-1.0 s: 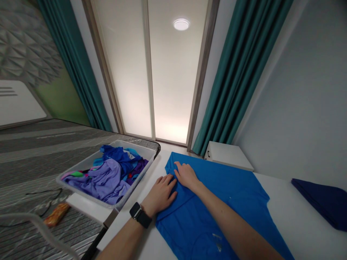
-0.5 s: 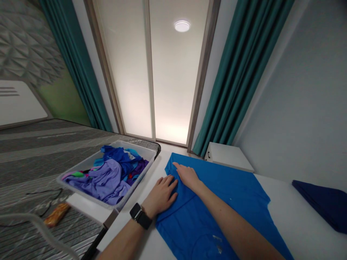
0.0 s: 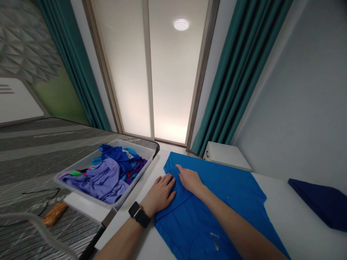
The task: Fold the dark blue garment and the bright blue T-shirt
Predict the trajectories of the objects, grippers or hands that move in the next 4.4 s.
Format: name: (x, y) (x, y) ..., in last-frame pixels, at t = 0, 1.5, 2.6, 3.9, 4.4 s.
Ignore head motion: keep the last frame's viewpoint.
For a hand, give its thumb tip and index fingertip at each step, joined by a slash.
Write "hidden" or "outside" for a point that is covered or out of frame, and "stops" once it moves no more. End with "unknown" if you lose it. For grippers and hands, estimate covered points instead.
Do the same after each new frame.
left hand: (175, 193)/(177, 180) (176, 192)/(176, 179) (174, 186)/(176, 177) (173, 165)/(175, 163) (177, 166)/(177, 168)
right hand: (180, 174)/(177, 165) (177, 168)/(177, 166) (178, 170)/(178, 163) (194, 182)/(191, 179) (193, 186)/(194, 185)

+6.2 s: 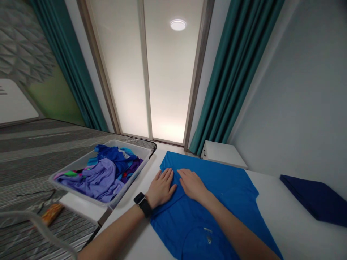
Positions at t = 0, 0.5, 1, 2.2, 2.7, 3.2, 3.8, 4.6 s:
left hand: (176, 186)/(175, 173) (173, 187)/(170, 174) (172, 187)/(169, 173) (153, 214)/(162, 194) (156, 216)/(165, 196) (197, 230)/(203, 207) (185, 227)/(190, 203) (196, 256)/(203, 223)
right hand: (181, 178)/(177, 171) (175, 183)/(173, 172) (171, 179)/(167, 170) (160, 190)/(161, 176) (194, 212)/(192, 192) (217, 232)/(215, 207) (219, 233)/(221, 208) (220, 243)/(222, 214)

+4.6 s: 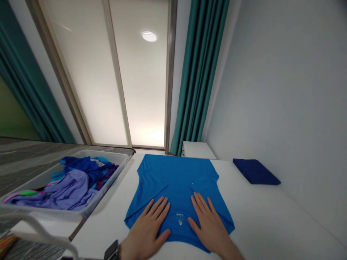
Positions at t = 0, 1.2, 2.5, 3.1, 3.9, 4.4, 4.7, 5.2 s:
bright blue T-shirt: (179, 189) (178, 190) (178, 201) (178, 202) (178, 201) (178, 191) stops
left hand: (169, 232)/(173, 205) (156, 173)/(155, 166) (152, 184)/(152, 174) (152, 187)/(151, 176) (149, 182)/(149, 175) (146, 182)/(147, 175) (146, 171)/(149, 167) (145, 154)/(146, 153)
right hand: (188, 218)/(190, 196) (196, 178)/(197, 170) (199, 189)/(200, 179) (199, 191)/(200, 180) (183, 184)/(184, 175) (150, 182)/(150, 172) (151, 182)/(151, 174) (152, 179)/(151, 173)

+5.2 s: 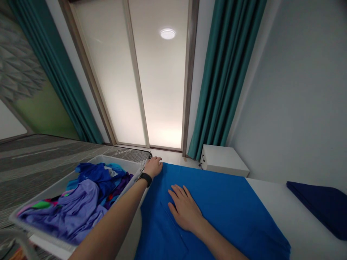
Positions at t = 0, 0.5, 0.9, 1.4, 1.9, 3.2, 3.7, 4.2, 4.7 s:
left hand: (161, 162)/(162, 161) (166, 162)/(164, 159) (168, 156)/(169, 156) (170, 180)/(173, 180) (170, 163)/(174, 161) (174, 165)/(172, 165) (180, 162)/(176, 166) (167, 158)/(168, 154) (163, 160)/(161, 163)

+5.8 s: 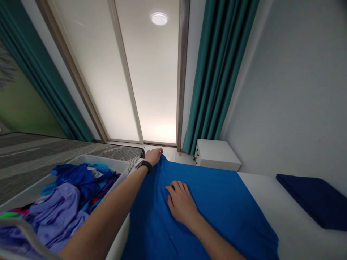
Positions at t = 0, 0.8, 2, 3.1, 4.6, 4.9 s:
left hand: (160, 153)/(162, 153) (158, 160)/(157, 160) (147, 169)/(149, 166) (148, 169)/(150, 168) (153, 161)/(157, 161) (156, 160)/(156, 162)
right hand: (170, 195)/(164, 190) (170, 195)/(164, 190) (170, 195)/(165, 188) (168, 165)/(168, 163) (175, 163)/(173, 163) (178, 164)/(172, 162)

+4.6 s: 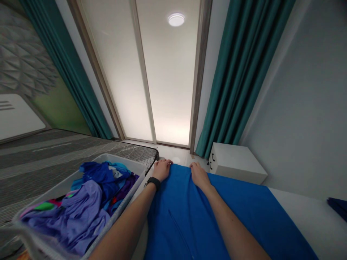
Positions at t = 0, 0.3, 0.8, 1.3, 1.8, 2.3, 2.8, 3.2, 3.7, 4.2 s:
left hand: (169, 164)/(173, 165) (172, 163)/(172, 165) (173, 162)/(175, 162) (169, 162)/(169, 163) (173, 162)/(171, 165) (169, 159)/(170, 161) (164, 170)/(168, 164) (166, 170)/(169, 164) (173, 174)/(174, 165) (172, 175)/(171, 165)
right hand: (193, 168)/(190, 168) (195, 170)/(189, 167) (195, 171)/(190, 167) (196, 170)/(192, 169) (196, 170)/(192, 170) (197, 168)/(196, 171) (198, 168)/(197, 170) (193, 168)/(193, 165) (244, 188)/(247, 179) (250, 188)/(255, 181)

